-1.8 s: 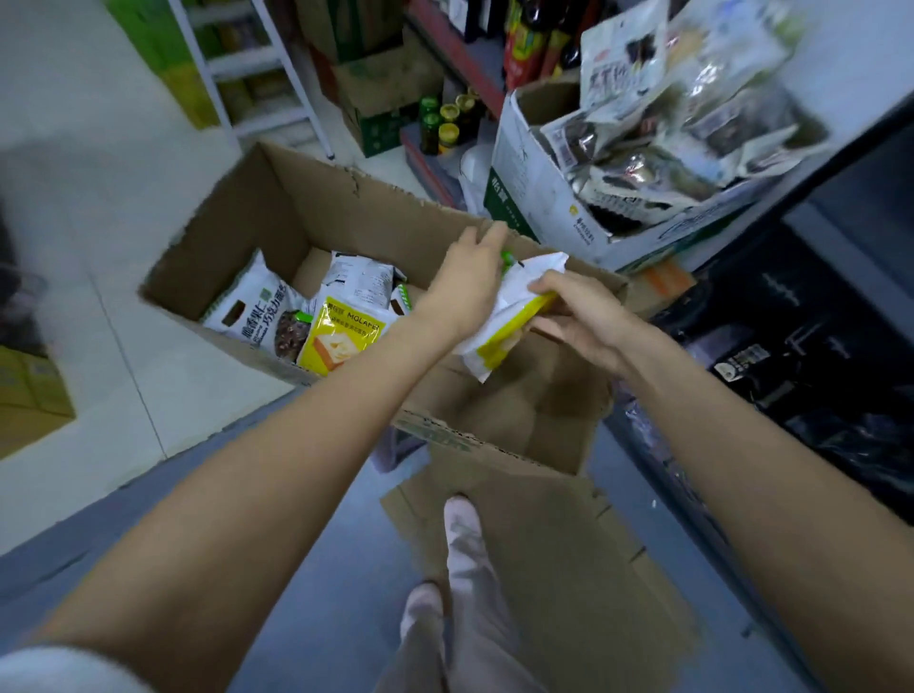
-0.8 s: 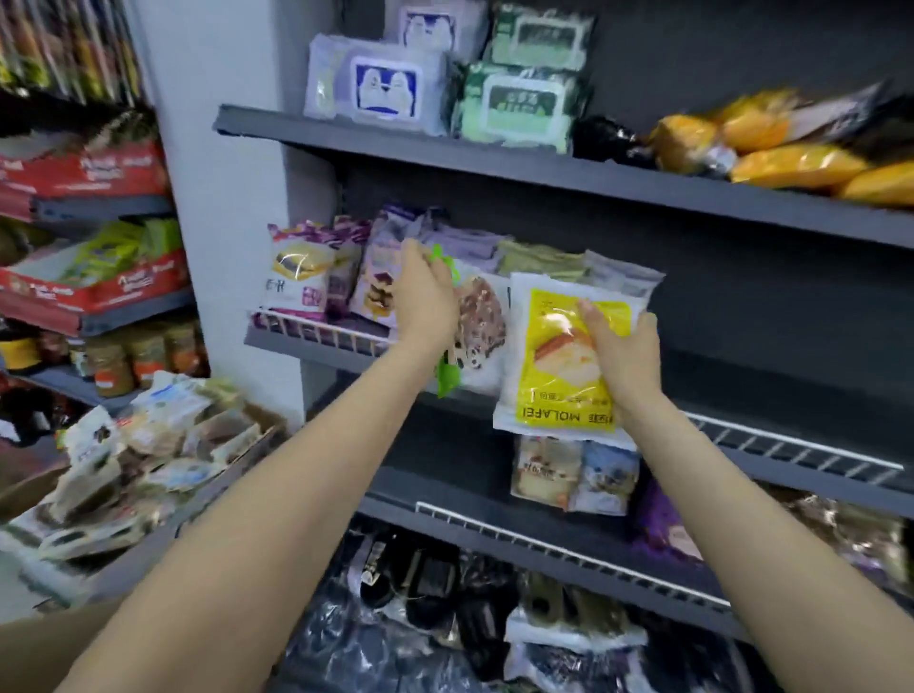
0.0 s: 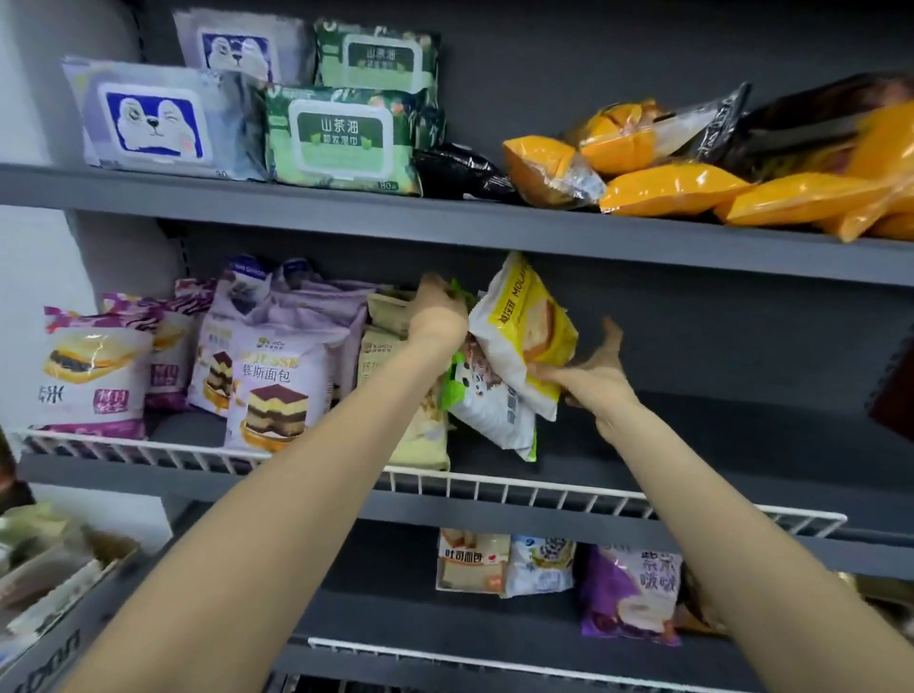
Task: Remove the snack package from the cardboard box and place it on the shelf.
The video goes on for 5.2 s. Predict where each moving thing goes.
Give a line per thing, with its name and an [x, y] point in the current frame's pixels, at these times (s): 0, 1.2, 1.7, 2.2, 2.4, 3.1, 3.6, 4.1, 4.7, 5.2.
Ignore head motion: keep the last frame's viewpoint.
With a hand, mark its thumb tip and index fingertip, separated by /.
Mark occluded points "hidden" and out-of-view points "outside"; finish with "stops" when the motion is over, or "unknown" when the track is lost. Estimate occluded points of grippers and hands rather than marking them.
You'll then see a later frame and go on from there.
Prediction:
yellow toast bread package: [524, 333] [551, 347] [532, 367] [525, 398] [533, 379] [524, 384] [532, 375] [510, 373] stops
white and green chocolate bread package: [488, 397] [484, 321] [478, 339] [600, 328] [633, 329] [606, 354] [637, 343] [567, 403] stops
left hand: [443, 292]/[443, 293] [399, 260]/[411, 262] [396, 284]/[407, 287] [512, 317]/[480, 313] [546, 348]/[540, 294] [538, 380]/[542, 313] [536, 355]/[530, 321] [72, 600]/[67, 617] unknown
right hand: [527, 364]/[587, 319] [560, 318]/[570, 336] [542, 340]/[568, 343] [610, 320]/[616, 325] [647, 297]/[663, 301] [628, 374]/[638, 310] [587, 357]/[577, 337] [169, 562]/[164, 572] outside outside

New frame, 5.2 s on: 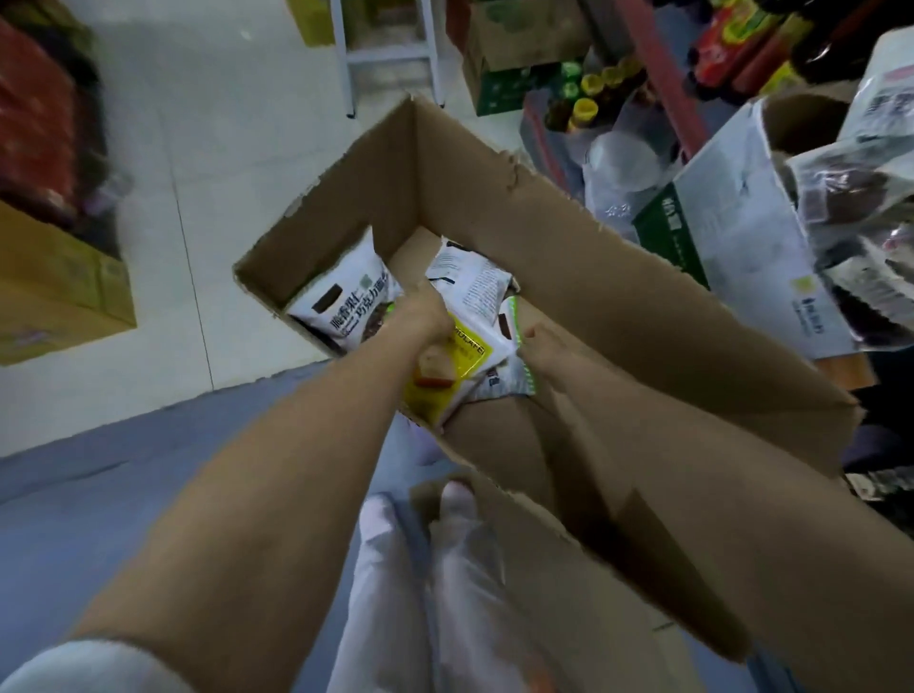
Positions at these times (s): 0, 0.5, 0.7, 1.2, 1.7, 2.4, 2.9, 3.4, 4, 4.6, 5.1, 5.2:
yellow toast bread package: [454, 364] [453, 350] [483, 292] outside hidden hidden hidden hidden hidden hidden hidden hidden
white and green chocolate bread package: [507, 364] [511, 361] [555, 355] outside hidden hidden hidden hidden hidden hidden hidden hidden
left hand: [441, 319]/[418, 284] [446, 284]/[434, 275] [458, 249]/[445, 245] outside unknown
right hand: [521, 350]/[522, 344] [506, 362]/[512, 363] [565, 352]/[591, 352] outside unknown

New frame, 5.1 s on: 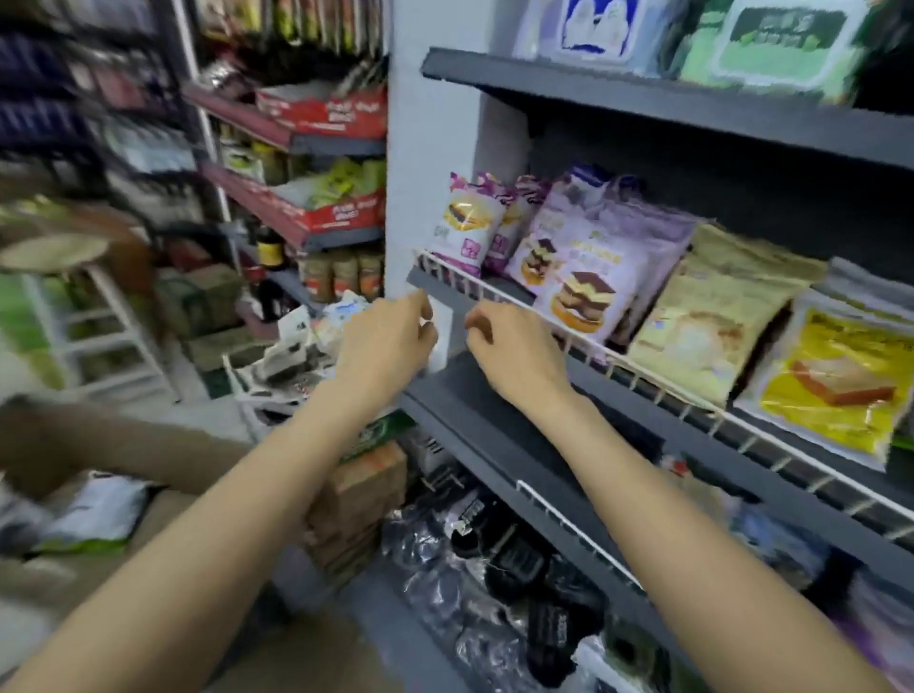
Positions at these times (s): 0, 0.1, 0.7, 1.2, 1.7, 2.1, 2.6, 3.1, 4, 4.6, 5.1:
white and green chocolate bread package: [14, 517] [14, 517] [14, 517] outside [18, 536] [16, 459] [165, 378] [624, 447] outside outside outside
white and green chocolate bread package: [100, 512] [100, 512] [100, 512] [87, 507] [91, 483] [52, 427] [246, 350] [803, 479] outside outside outside
left hand: [429, 314]/[425, 309] [323, 331]/[320, 330] outside outside outside/[15, 490] [17, 424]/[17, 406] [193, 307]/[200, 285] [727, 370]/[713, 347] outside outside outside
right hand: [474, 320]/[464, 320] [367, 337]/[360, 339] [66, 465]/[70, 460] [68, 549]/[70, 502] [84, 481]/[103, 465] [14, 423]/[86, 411] [211, 353]/[273, 323] [806, 434]/[744, 420] outside outside outside

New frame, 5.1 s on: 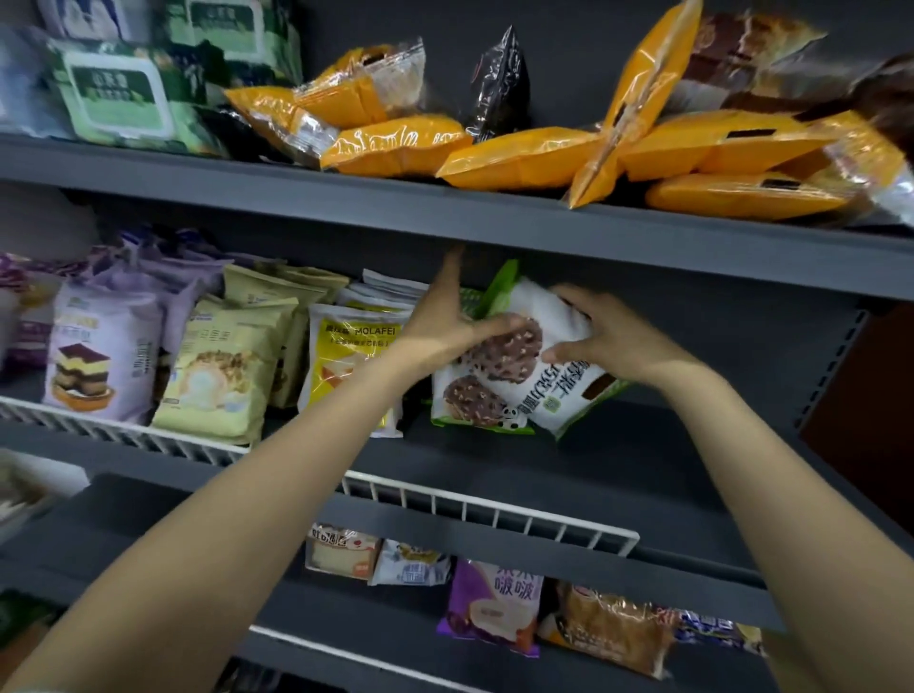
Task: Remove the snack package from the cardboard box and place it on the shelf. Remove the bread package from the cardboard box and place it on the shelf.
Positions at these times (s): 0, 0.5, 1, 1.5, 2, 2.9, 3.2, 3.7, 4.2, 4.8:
white and green chocolate bread package: [543, 354] [481, 345] [460, 392] [439, 397] hidden hidden hidden hidden hidden hidden
white pouch of dark cake: hidden hidden hidden hidden hidden outside outside outside [19, 483] [34, 474]
blue and white snack pouch: hidden hidden hidden hidden outside outside outside [12, 501] [124, 447] [151, 429]
left hand: [519, 321]/[476, 252] [462, 338]/[403, 302] [452, 403]/[417, 339] [183, 378]/[193, 362] outside outside outside outside outside outside/[18, 449]
right hand: [537, 358]/[531, 305] [497, 318]/[529, 313] [459, 367]/[479, 316] [223, 370]/[218, 361] outside outside outside [31, 497]/[28, 489] [138, 439]/[142, 433] [154, 426]/[164, 416]

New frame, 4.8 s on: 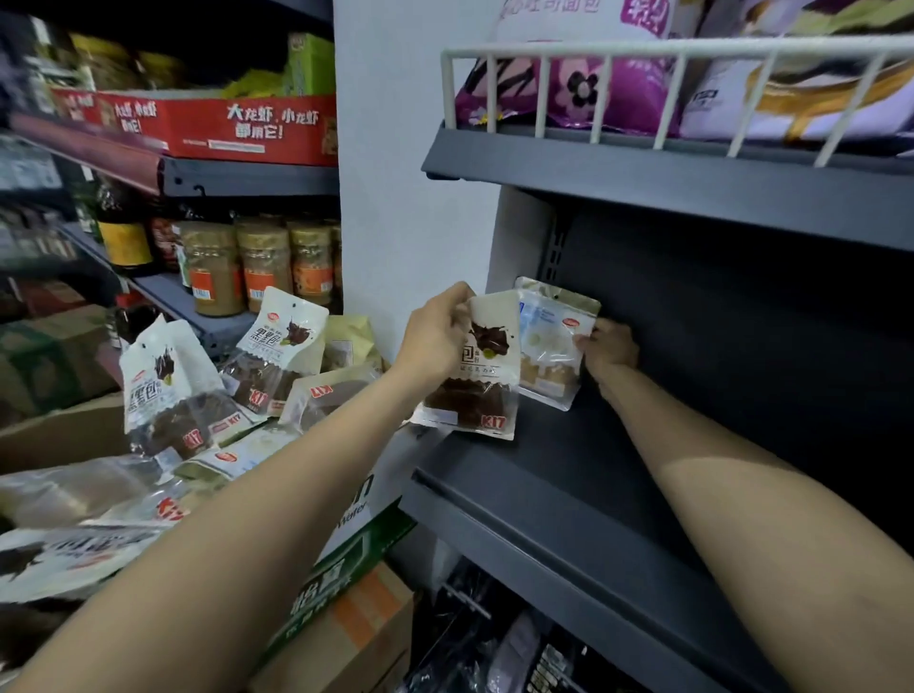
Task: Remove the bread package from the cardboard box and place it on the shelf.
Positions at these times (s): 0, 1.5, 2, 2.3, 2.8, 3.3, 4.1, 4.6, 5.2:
white pouch of dark cake: [476, 364] [519, 312] stops
blue and white snack pouch: [550, 343] [562, 293] stops
white pouch of dark cake: [174, 393] [140, 368] [176, 387] [223, 332] [363, 326] [486, 356] [528, 325] stops
white pouch of dark cake: [274, 354] [274, 354] [257, 342] [293, 289] [489, 322] [623, 325] [491, 397] [487, 385] [487, 385]
white pouch of dark cake: [328, 397] [328, 397] [328, 397] [328, 397] [328, 397] [328, 397] [328, 397] [328, 397] [307, 387]
left hand: [443, 321]/[471, 318] [238, 323]/[184, 301] [206, 379]/[173, 414] [156, 345]/[179, 352] [309, 306]/[322, 308] [512, 406]/[488, 356] [448, 448]/[447, 415] [323, 393]/[330, 365] [272, 350]/[276, 380]
right hand: [575, 338]/[577, 327] [291, 361]/[305, 330] [265, 350]/[275, 355] [317, 306]/[313, 307] [509, 330]/[506, 326] [655, 319]/[663, 304] [510, 410]/[520, 396] [405, 370]/[398, 332] [301, 416]/[326, 341]

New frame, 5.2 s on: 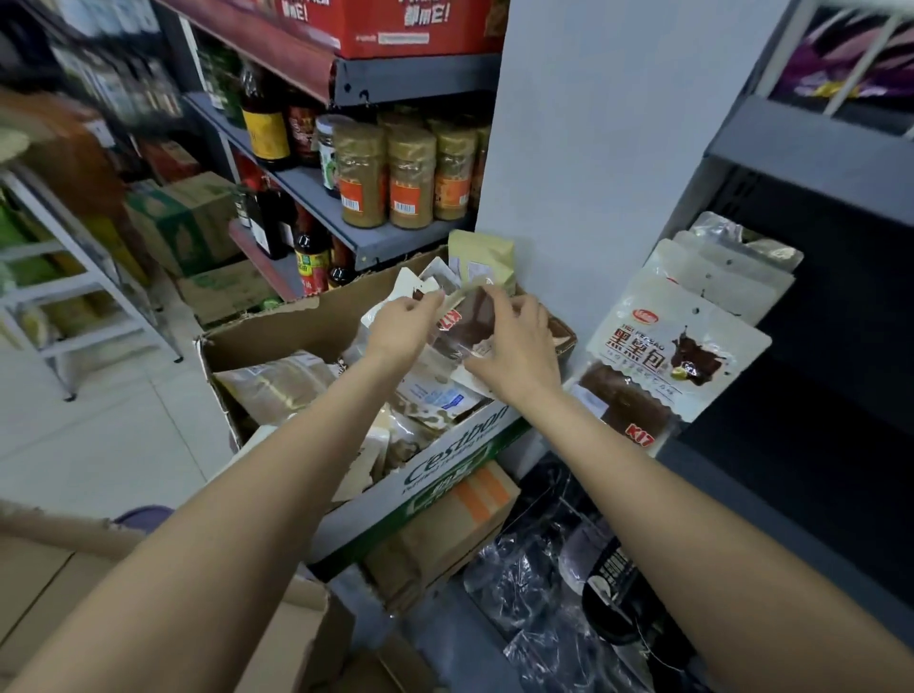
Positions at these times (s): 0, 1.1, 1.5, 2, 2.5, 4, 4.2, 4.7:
white pouch of dark cake: [468, 326] [599, 317] [911, 369] outside [820, 309] [852, 310] [852, 310] hidden
blue and white snack pouch: hidden [462, 351] [657, 423] [838, 452] [803, 452] [808, 383] stops
blue and white snack pouch: [433, 393] [433, 393] [433, 393] [433, 393] [433, 393] [433, 393] [433, 393] [403, 354]
left hand: [441, 288]/[444, 319] [430, 319]/[450, 300] [666, 316]/[659, 328] [863, 360]/[874, 373] [888, 383]/[898, 364] [458, 349]/[458, 317] [390, 368]/[369, 333] [390, 336]/[374, 334]
right hand: [463, 353]/[487, 281] [605, 315]/[621, 311] outside outside [840, 344]/[855, 345] [530, 357]/[518, 329] [449, 389]/[464, 351] [425, 325]/[438, 328]

